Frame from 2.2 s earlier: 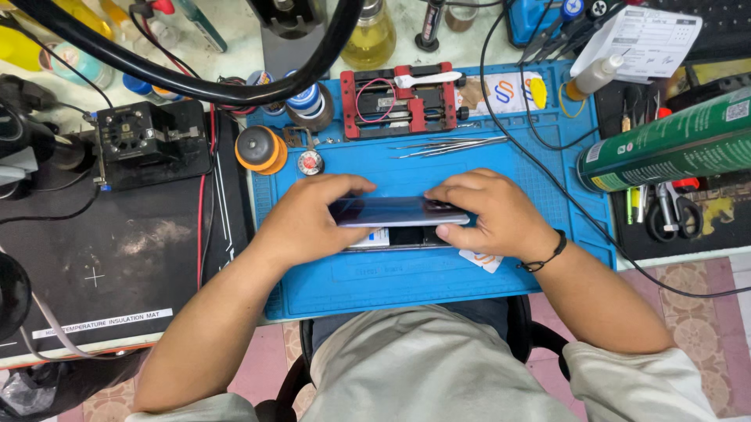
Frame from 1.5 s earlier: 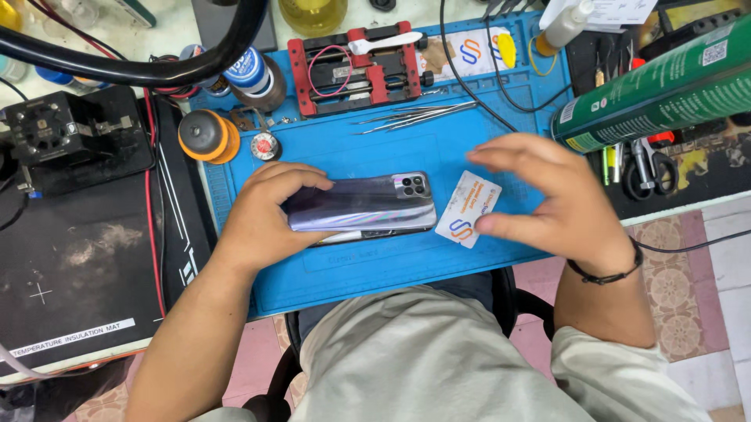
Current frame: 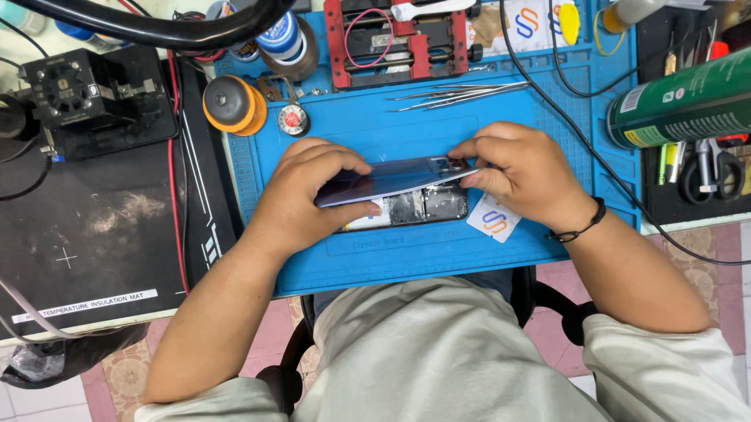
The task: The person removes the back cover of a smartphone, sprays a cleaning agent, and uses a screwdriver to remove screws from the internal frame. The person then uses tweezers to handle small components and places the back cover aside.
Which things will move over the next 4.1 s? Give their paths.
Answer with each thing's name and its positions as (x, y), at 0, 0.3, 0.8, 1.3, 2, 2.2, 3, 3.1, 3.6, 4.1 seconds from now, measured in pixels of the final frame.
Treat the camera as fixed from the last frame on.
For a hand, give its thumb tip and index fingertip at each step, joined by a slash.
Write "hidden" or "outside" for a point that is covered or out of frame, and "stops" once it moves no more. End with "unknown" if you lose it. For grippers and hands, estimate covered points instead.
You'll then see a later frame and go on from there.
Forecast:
purple phone back cover: (395, 182) (397, 176) (397, 175) (397, 171) (399, 179) (393, 184) (366, 174) (368, 169) (377, 158) (391, 187)
smartphone body with exposed battery: (399, 206) (399, 206) (399, 206) (401, 204) (402, 214) (399, 215) (376, 151) (368, 142) (374, 135) (396, 135)
white plastic pry card: (498, 215) (498, 215) (498, 215) (498, 215) (498, 215) (498, 215) (498, 215) (498, 215) (514, 192) (516, 193)
left hand: (373, 213)/(364, 172) (372, 202)/(360, 171) (365, 191)/(365, 169) (369, 187)/(364, 168) (363, 196)/(352, 160) (362, 187)/(307, 113) (360, 180)/(345, 141) (356, 177)/(344, 148) (375, 173)/(369, 150) (406, 214)/(412, 152)
right hand: (459, 187)/(455, 156) (459, 183)/(456, 156) (470, 209)/(456, 156) (477, 162)/(455, 152) (483, 163)/(463, 146) (485, 176)/(466, 152) (446, 216)/(440, 189) (472, 207)/(471, 180) (500, 222)/(529, 154) (496, 232)/(530, 160)

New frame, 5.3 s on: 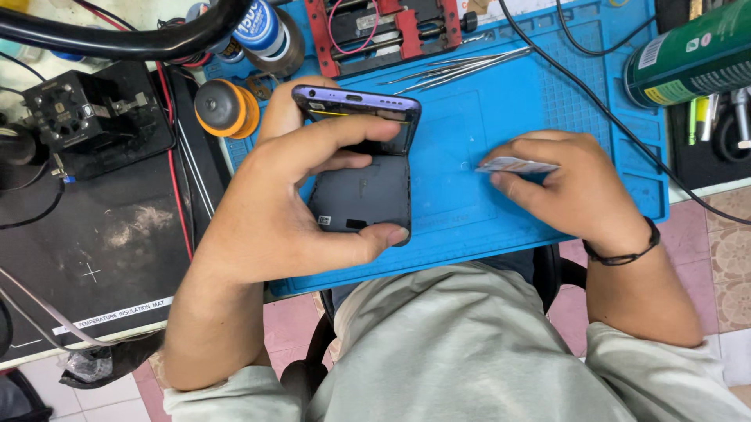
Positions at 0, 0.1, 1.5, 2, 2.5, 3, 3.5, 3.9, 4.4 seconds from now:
purple phone back cover: (361, 199) (361, 198) (349, 156) (316, 162) (303, 117) (307, 127) (314, 126) (310, 127) (316, 138)
smartphone body with exposed battery: (357, 123) (357, 122) (363, 115) (311, 123) (282, 82) (291, 97) (297, 95) (294, 97) (300, 101)
white plastic pry card: (518, 165) (518, 155) (451, 136) (409, 130) (385, 82) (387, 94) (396, 92) (393, 93) (400, 103)
green spray can: (697, 56) (697, 56) (697, 56) outside outside (524, 142) (499, 148) (650, 119) (671, 61)
left hand: (394, 238)/(391, 132) (395, 238)/(393, 133) (376, 176)/(380, 131) (331, 176)/(327, 142) (309, 126)/(303, 107) (314, 125)/(315, 100) (321, 127)/(319, 101) (322, 130)/(319, 103) (332, 143)/(327, 127)
right hand: (493, 180)/(485, 162) (483, 171)/(482, 155) (425, 170)/(421, 122) outside (698, 130)/outside (504, 162)/(481, 107) (492, 162)/(473, 107) (605, 123)/(690, 30) (644, 56)/outside

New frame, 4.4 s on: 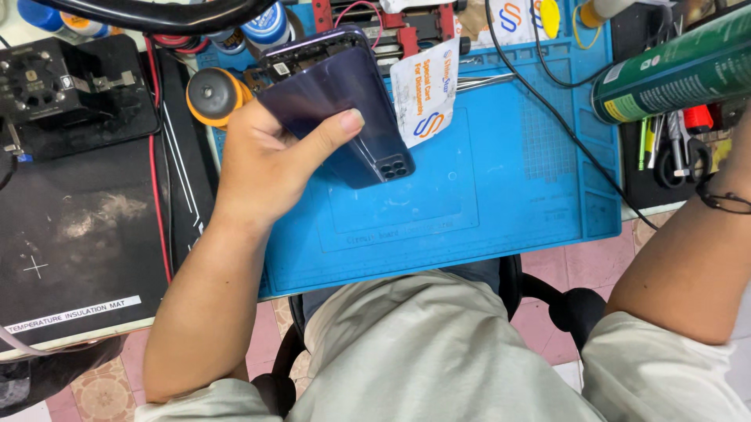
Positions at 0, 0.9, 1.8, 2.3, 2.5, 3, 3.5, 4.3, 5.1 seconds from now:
purple phone back cover: (338, 117) (348, 110) (415, 156) (419, 153) (420, 172) (429, 177) (419, 182) (401, 187) (273, 201)
smartphone body with exposed battery: (329, 80) (338, 67) (416, 116) (421, 114) (422, 117) (425, 115) (413, 118) (434, 103) (496, 63)
white plastic pry card: (425, 93) (434, 86) (474, 156) (482, 165) (477, 170) (469, 178) (526, 132) (533, 120) (533, 120)
left hand: (353, 124)/(349, 108) (362, 126)/(358, 99) (416, 179)/(413, 158) (425, 177)/(422, 148) (422, 191)/(421, 167) (425, 197)/(424, 173) (417, 205)/(416, 174) (394, 204)/(394, 181) (277, 261)/(279, 214)
right hand: (615, 84)/(686, 22) (440, 138)/(427, 79) (443, 171)/(452, 157) (448, 175)/(452, 162) (453, 181)/(448, 165) (447, 190)/(445, 176) (501, 161)/(502, 135) (425, 127)/(428, 109) (499, 66)/(504, 32)

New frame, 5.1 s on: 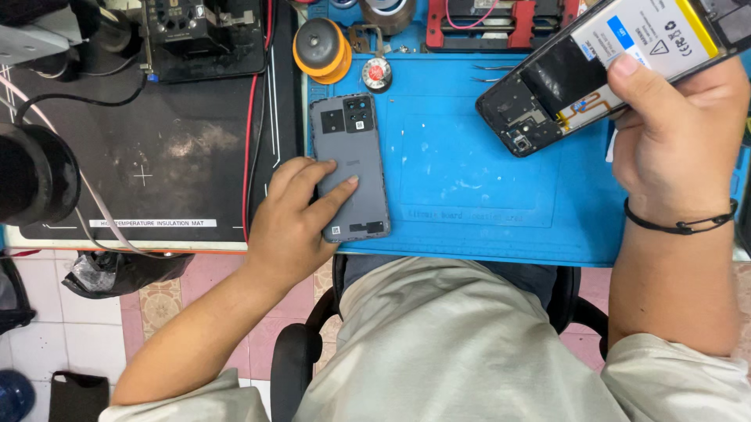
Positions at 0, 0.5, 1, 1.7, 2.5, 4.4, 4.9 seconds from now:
smartphone body with exposed battery: (616, 64) (590, 92) (553, 110) (490, 163) (501, 165) stops
left hand: (339, 225)/(354, 179) (366, 253)/(358, 186) (376, 224)/(359, 174) (434, 207)/(465, 117) (451, 189)/(472, 68) (442, 212)/(484, 102) (445, 212)/(486, 103)
right hand: (618, 68)/(631, 35) (610, 73)/(609, 35) (561, 90)/(547, 66) (479, 167)/(478, 128) (531, 108)/(541, 93) unknown

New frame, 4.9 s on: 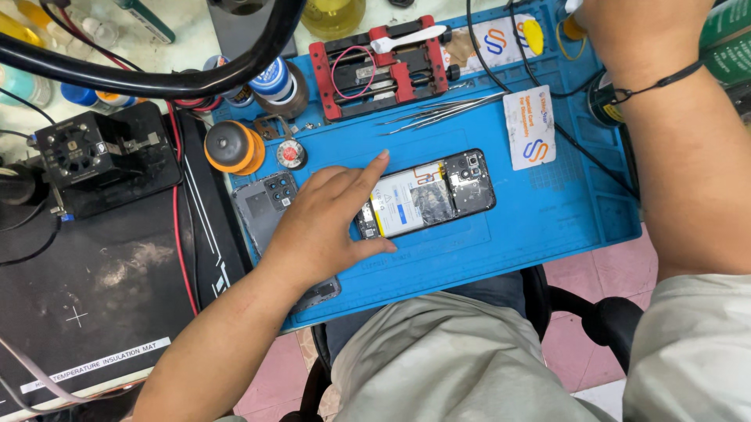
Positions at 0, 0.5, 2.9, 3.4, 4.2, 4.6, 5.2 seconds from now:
precision screwdriver: hidden hidden hidden hidden (553, 166) (566, 193) (502, 187)
left hand: (388, 257)/(385, 154) (386, 257)/(382, 155) (383, 266)/(374, 142) stops

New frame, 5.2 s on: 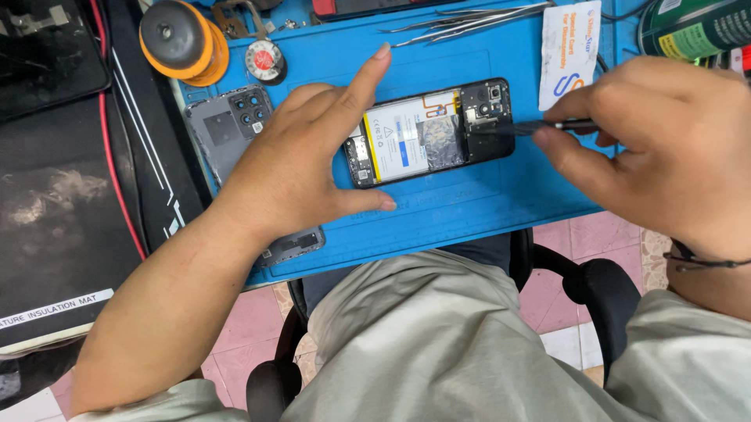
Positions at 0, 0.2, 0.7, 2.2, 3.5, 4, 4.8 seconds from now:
precision screwdriver: (540, 127) (531, 124) (513, 134) (511, 105) (491, 113) (520, 89) (536, 140)
left hand: (381, 213)/(382, 54) (381, 214)/(380, 52) (379, 215)/(380, 54) (387, 208)/(392, 84) (383, 149)/(383, 132) (325, 76)/(322, 55) (382, 206)/(389, 57)
right hand: (551, 135)/(567, 119) (534, 130)/(548, 117) (519, 147)/(552, 132) (508, 145)/(510, 87) (499, 116)/(512, 94) (526, 95)/(551, 72) (535, 145)/(557, 142)

